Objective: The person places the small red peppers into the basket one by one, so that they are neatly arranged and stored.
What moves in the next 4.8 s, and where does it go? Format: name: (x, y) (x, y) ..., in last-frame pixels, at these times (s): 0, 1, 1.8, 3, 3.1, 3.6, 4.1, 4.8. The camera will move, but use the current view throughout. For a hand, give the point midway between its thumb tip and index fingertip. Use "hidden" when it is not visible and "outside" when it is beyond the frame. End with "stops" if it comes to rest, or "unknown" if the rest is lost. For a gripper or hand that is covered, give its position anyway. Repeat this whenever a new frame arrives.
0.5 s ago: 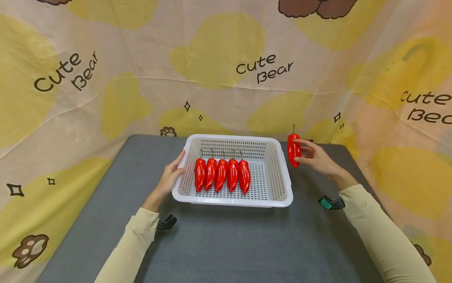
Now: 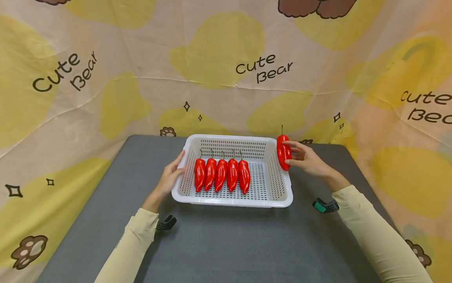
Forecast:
small red pepper: (284, 153) (273, 157) (263, 161) (255, 173) (255, 174) stops
right hand: (282, 152) (271, 157) (260, 161) (250, 173) (250, 173) (247, 176) (247, 174) (249, 162)

